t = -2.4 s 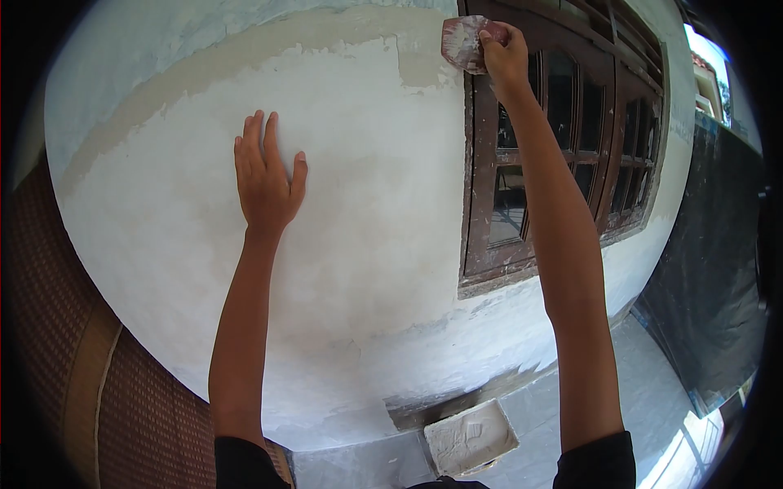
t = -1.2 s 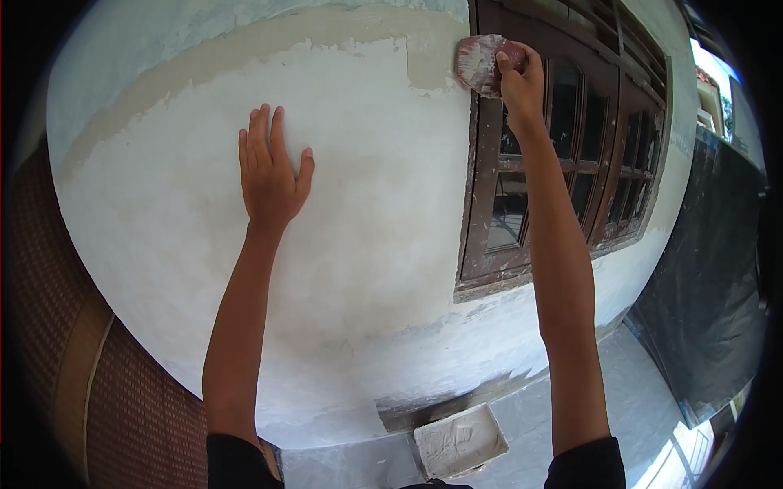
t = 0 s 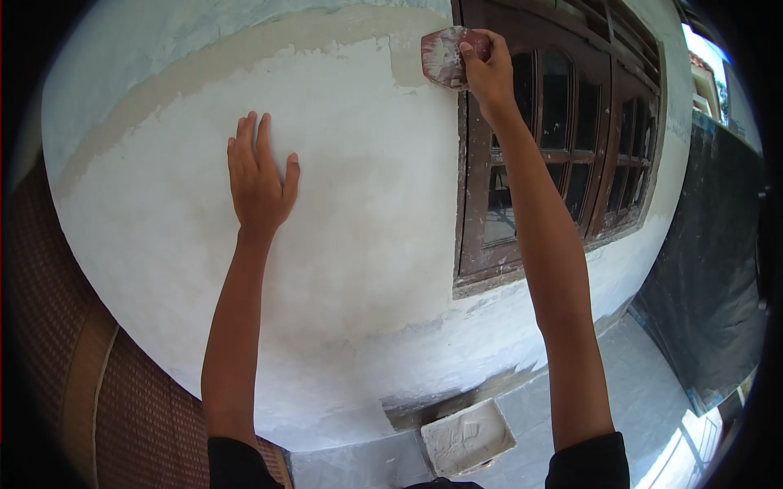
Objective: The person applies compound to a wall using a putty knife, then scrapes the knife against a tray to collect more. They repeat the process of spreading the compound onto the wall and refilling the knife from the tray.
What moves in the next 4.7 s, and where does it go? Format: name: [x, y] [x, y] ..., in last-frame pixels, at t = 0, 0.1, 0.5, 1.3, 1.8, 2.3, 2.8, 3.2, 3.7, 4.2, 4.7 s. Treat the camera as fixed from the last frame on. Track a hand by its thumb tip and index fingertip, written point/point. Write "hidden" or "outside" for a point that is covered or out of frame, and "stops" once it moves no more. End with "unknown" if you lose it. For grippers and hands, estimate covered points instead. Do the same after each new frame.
red plastic putty scraper: [449, 57] [483, 66] [468, 54] [435, 34] [428, 34] [430, 53] [432, 54] [448, 56] [439, 60] [419, 52] [416, 48]
right hand: [468, 46]/[479, 37] [492, 54]/[503, 47] [484, 46]/[494, 38] [455, 25]/[465, 14] [449, 22]/[458, 14] [451, 40]/[462, 29] [453, 43]/[465, 30] [464, 48]/[474, 38] [462, 51]/[472, 41] [442, 42]/[454, 32] [435, 35]/[448, 24]

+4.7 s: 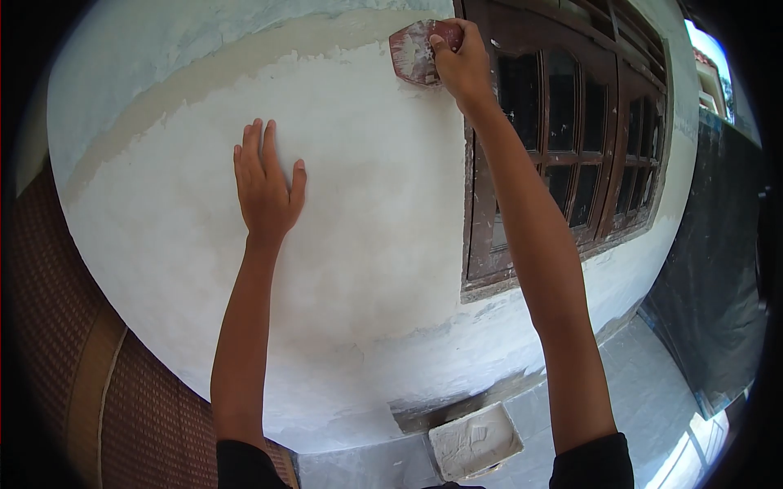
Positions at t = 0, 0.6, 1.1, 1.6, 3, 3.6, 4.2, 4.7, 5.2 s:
red plastic putty scraper: [420, 51] [468, 60] [483, 66] [484, 60] [488, 49] [448, 47] [438, 64] [522, 194] [513, 370]
left hand: [294, 161]/[271, 123] [294, 161]/[272, 123] [296, 160]/[272, 122] [295, 161]/[272, 122] [296, 161]/[273, 123] [296, 161]/[273, 123] [296, 162]/[273, 124] [312, 178]/[291, 143] [419, 351]/[421, 336]
right hand: [438, 38]/[451, 26] [476, 44]/[487, 37] [490, 53]/[501, 46] [492, 47]/[501, 41] [494, 34]/[503, 29] [464, 37]/[475, 27] [458, 52]/[470, 40] [540, 185]/[541, 178] [524, 364]/[523, 359]

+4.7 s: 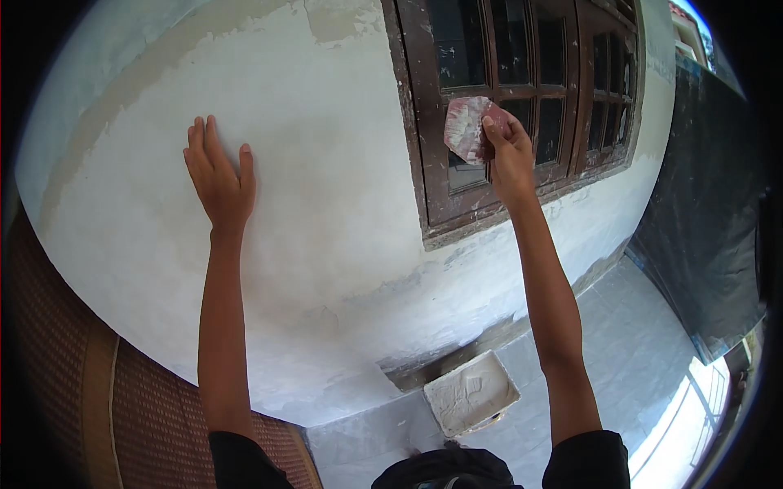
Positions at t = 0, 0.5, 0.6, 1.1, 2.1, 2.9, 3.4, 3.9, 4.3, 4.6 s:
red plastic putty scraper: [470, 128] [492, 317] [490, 339] [485, 396] [476, 397] [480, 407] stops
left hand: [243, 147]/[217, 118] [387, 306]/[386, 290] [400, 327]/[400, 313] [416, 386]/[416, 375] [437, 427]/[433, 418] stops
right hand: [488, 117]/[490, 111] [503, 310]/[502, 305] [500, 333]/[499, 328] [492, 393]/[494, 387] [480, 396]/[476, 396] [484, 405]/[477, 403] [486, 402]/[479, 402] [489, 403]/[482, 401] [488, 403]/[482, 402] [482, 407]/[476, 404]

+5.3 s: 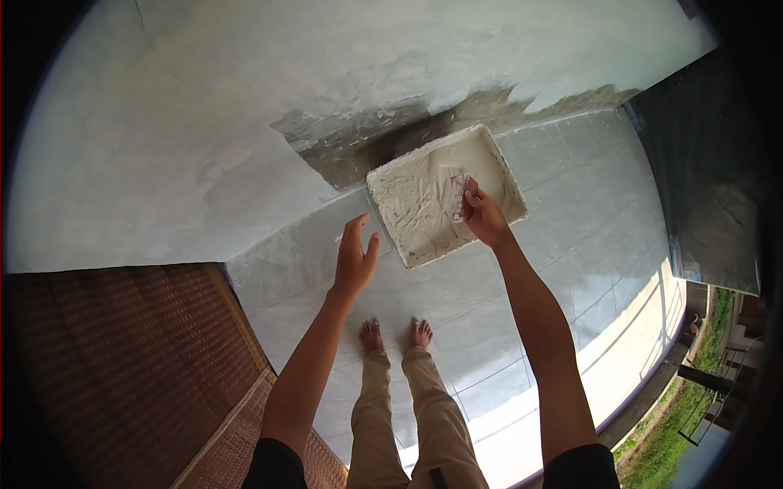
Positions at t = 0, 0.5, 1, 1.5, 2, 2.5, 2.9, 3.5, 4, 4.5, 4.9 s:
red plastic putty scraper: [462, 198] [492, 37] hidden hidden hidden hidden hidden hidden hidden hidden hidden
left hand: [375, 235]/[366, 215] [175, 26]/outside unknown
right hand: [465, 192]/[457, 182] [531, 51]/[504, 21] unknown

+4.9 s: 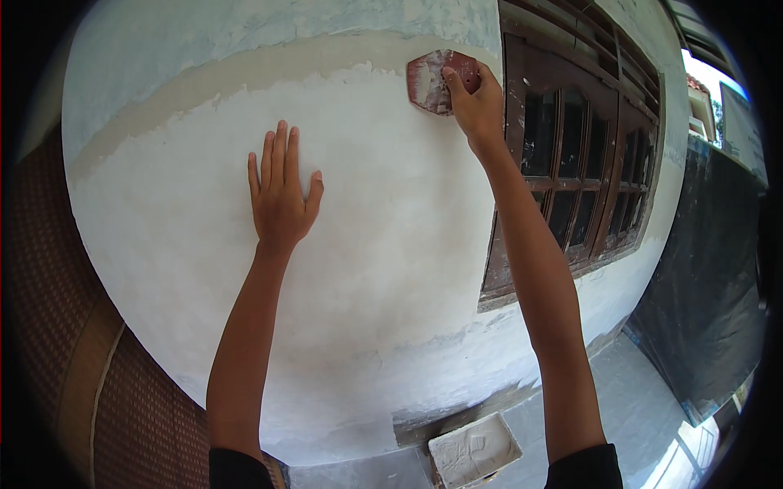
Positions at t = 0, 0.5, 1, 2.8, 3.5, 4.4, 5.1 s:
red plastic putty scraper: [439, 82] [453, 79] [467, 75] [435, 78] [461, 88] [497, 87] [494, 79]
right hand: [445, 71]/[457, 65] [460, 70]/[474, 67] [477, 65]/[488, 63] [445, 68]/[458, 62] [474, 78]/[483, 74] [505, 77]/[516, 76] [500, 71]/[511, 70]

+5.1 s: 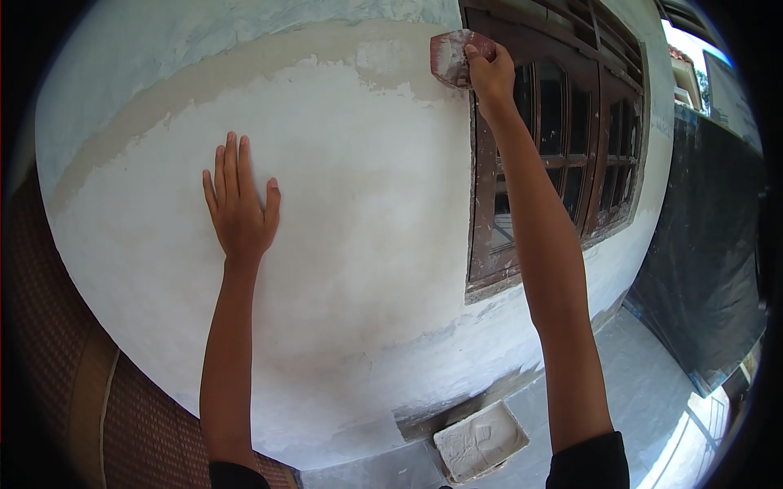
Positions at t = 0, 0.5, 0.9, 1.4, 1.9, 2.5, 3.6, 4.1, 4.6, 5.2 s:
red plastic putty scraper: [458, 57] [386, 43] [482, 60] [421, 38] [400, 29] [431, 28] [438, 45] [396, 38] [493, 66] [478, 71]
right hand: [463, 47]/[477, 45] [399, 29]/[414, 23] [484, 46]/[492, 45] [428, 27]/[442, 25] [417, 15]/[423, 15] [444, 15]/[448, 16] [448, 34]/[457, 32] [413, 25]/[420, 26] [498, 54]/[501, 52] [485, 59]/[490, 58]

